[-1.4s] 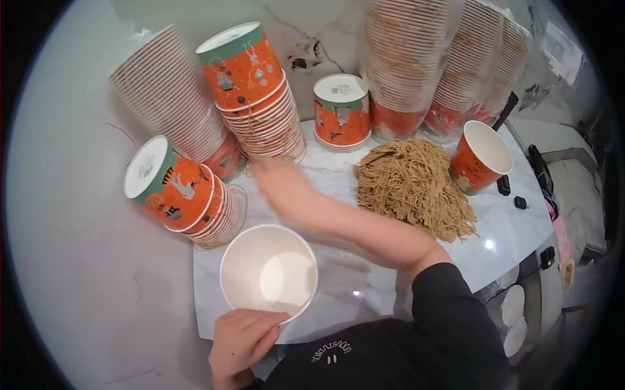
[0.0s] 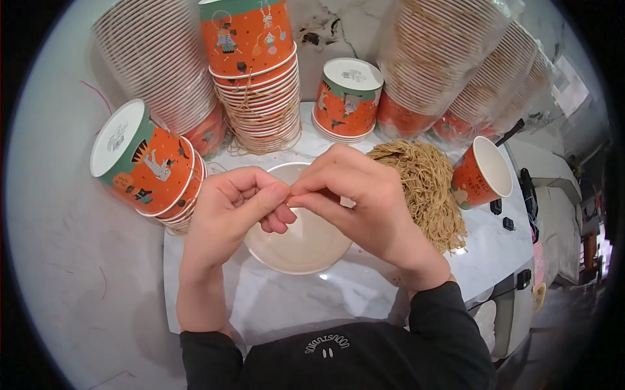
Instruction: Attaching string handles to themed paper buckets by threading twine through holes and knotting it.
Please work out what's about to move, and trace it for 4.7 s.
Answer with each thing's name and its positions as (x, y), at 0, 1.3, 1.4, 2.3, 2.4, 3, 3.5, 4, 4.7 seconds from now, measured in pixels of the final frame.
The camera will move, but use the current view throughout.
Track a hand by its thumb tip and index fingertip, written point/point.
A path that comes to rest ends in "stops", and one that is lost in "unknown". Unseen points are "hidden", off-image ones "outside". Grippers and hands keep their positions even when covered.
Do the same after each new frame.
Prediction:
orange paper bucket with white interior: (298, 226) (308, 187) (310, 186) (293, 186) (284, 201) (281, 216) (204, 262) (245, 245) (337, 263)
strand of tan twine: (290, 198) (314, 175) (313, 169) (316, 173) (313, 173) (305, 198) (291, 205) (278, 212) (315, 214)
left hand: (278, 187)/(286, 196) (310, 198)/(302, 163) (314, 203)/(308, 166) (294, 189)/(305, 171) (298, 186)/(308, 179) (293, 199)/(284, 200) (221, 303)/(213, 296) (270, 220)/(265, 200) (312, 210)/(322, 201)
right hand: (303, 201)/(305, 191) (329, 178)/(329, 176) (328, 174)/(330, 163) (326, 181)/(329, 170) (324, 183)/(325, 171) (316, 201)/(311, 186) (239, 303)/(220, 273) (285, 211)/(281, 205) (316, 207)/(307, 199)

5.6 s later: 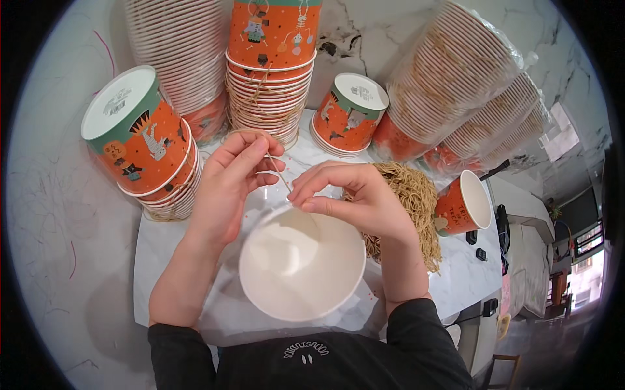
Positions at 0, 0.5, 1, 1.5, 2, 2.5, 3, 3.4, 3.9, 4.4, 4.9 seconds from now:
orange paper bucket with white interior: (303, 260) (320, 252) (309, 248) (307, 253) (311, 258) (305, 258) stops
strand of tan twine: (279, 174) (299, 180) (296, 168) (291, 179) (292, 193) (291, 188) (294, 189) (291, 195) (299, 194) (286, 199) (290, 198)
left hand: (257, 143)/(267, 145) (278, 158)/(286, 159) (297, 173)/(299, 162) (290, 188)/(287, 179) (283, 182)/(287, 187) (284, 170)/(290, 186) (288, 191)/(290, 183) (287, 187)/(291, 185) (269, 168)/(291, 171) (286, 179)/(290, 184) (288, 188)/(289, 179)
right hand: (307, 208)/(302, 202) (314, 185)/(314, 180) (298, 186)/(298, 182) (297, 187)/(298, 179) (308, 201)/(304, 191) (288, 207)/(301, 190) (302, 196)/(303, 186) (300, 198)/(302, 189) (295, 200)/(305, 187) (297, 198)/(296, 191) (299, 196)/(302, 189)

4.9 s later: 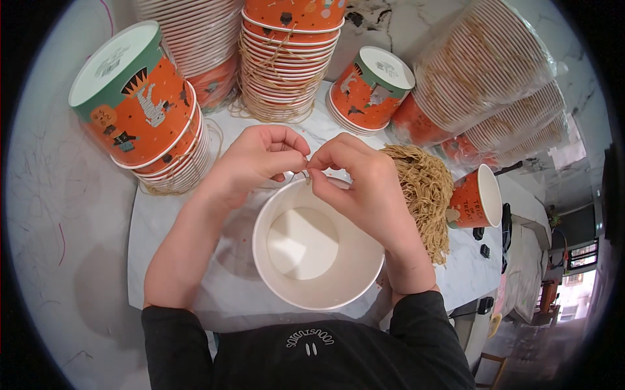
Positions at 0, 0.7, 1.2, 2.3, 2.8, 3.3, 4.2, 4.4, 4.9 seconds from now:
strand of tan twine: (306, 175) (313, 156) (312, 157) (306, 163) (304, 160) (304, 166) (301, 160) (303, 164) (309, 153)
left hand: (304, 165)/(305, 154) (313, 144)/(297, 129) (312, 146)/(295, 132) (303, 150)/(294, 139) (303, 152)/(292, 139) (299, 149)/(294, 143) (295, 147)/(287, 139) (298, 148)/(290, 141) (309, 146)/(288, 135)
right hand: (317, 175)/(321, 166) (320, 147)/(320, 148) (318, 149)/(319, 153) (316, 153)/(314, 155) (312, 165)/(317, 158) (315, 166)/(326, 164) (316, 162)/(320, 156) (312, 166)/(315, 157) (320, 152)/(323, 148)

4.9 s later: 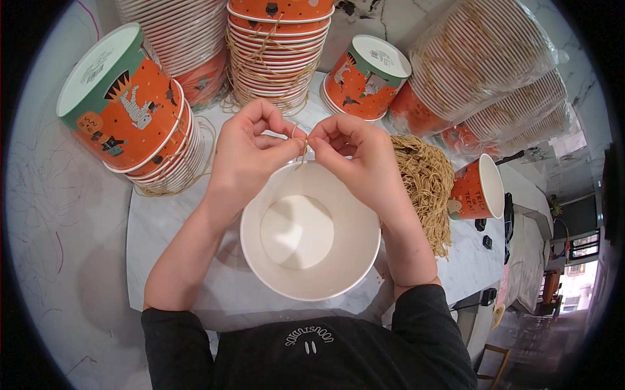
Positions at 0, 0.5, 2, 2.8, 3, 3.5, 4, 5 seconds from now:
orange paper bucket with white interior: (311, 231) (310, 230) (305, 225) (306, 228) (308, 229) (307, 232) (307, 234) (302, 244)
strand of tan twine: (303, 147) (305, 147) (306, 147) (299, 153) (302, 152) (300, 152) (300, 152) (285, 169)
left hand: (302, 140)/(280, 129) (302, 139)/(277, 127) (295, 146)/(292, 135) (295, 143)/(294, 146) (297, 143)/(295, 146) (299, 138)/(297, 143) (301, 137)/(302, 144) (281, 168)/(286, 164)
right hand: (314, 145)/(317, 141) (309, 135)/(312, 138) (313, 141)/(312, 144) (309, 146)/(308, 140) (309, 149)/(310, 141) (310, 147)/(312, 134) (315, 149)/(318, 142) (297, 181)/(299, 173)

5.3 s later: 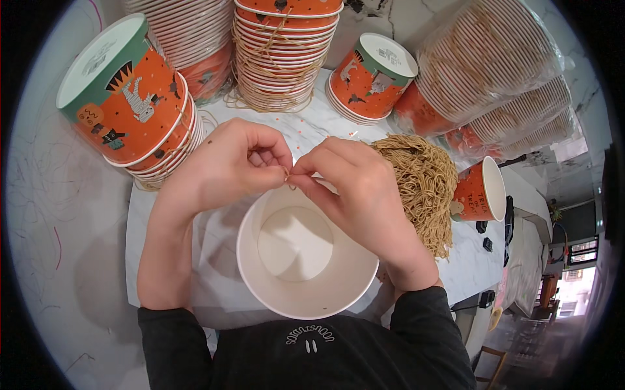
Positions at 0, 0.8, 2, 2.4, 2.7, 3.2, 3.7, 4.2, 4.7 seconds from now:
orange paper bucket with white interior: (308, 248) (313, 228) (316, 221) (314, 219) (313, 224) (311, 227) (311, 230) stops
strand of tan twine: (289, 179) (317, 138) (311, 139) (311, 138) (307, 146) (307, 149) (306, 155) (306, 150) (303, 150)
left hand: (279, 178)/(286, 176) (307, 141)/(310, 132) (305, 134)/(308, 125) (306, 134)/(308, 126) (306, 135)/(306, 127) (292, 151)/(293, 152) (304, 150)/(297, 156) (295, 134)/(292, 147) (300, 141)/(296, 145)
right hand: (302, 180)/(309, 170) (326, 133)/(325, 134) (319, 131)/(319, 131) (318, 135)/(319, 133) (315, 138)/(316, 137) (314, 143)/(310, 149) (317, 148)/(318, 153) (316, 145)/(314, 145) (308, 162)/(312, 153)

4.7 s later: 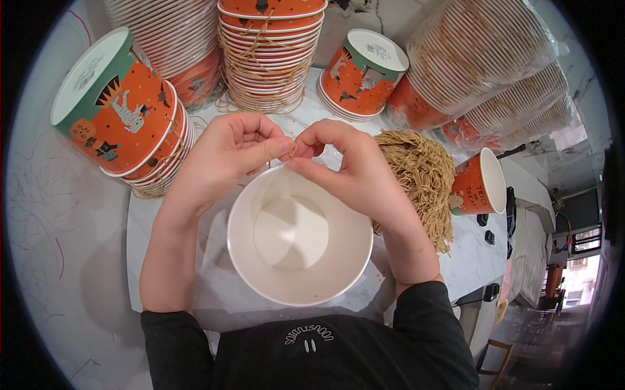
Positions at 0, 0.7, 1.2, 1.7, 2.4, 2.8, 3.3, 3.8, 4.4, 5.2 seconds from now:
orange paper bucket with white interior: (300, 235) (300, 237) (305, 240) (303, 246) (297, 249) (301, 250) (321, 185) (322, 108) stops
strand of tan twine: (291, 151) (296, 164) (294, 166) (290, 168) (289, 177) (285, 174) (291, 137) (300, 86) (326, 92) (323, 101)
left hand: (288, 142)/(285, 146) (288, 161)/(287, 158) (271, 171)/(264, 169) (264, 161)/(264, 158) (281, 176)/(271, 128) (261, 156)/(241, 131) (164, 180)/(151, 151) (261, 193)/(277, 137) (290, 177)/(291, 118) (292, 177)/(271, 129)
right hand: (297, 162)/(302, 153) (309, 166)/(313, 158) (317, 176)/(321, 167) (314, 181)/(317, 170) (296, 186)/(297, 166) (309, 184)/(309, 172) (328, 137)/(336, 120) (266, 241)/(256, 239) (320, 150)/(299, 167) (312, 155)/(282, 155)

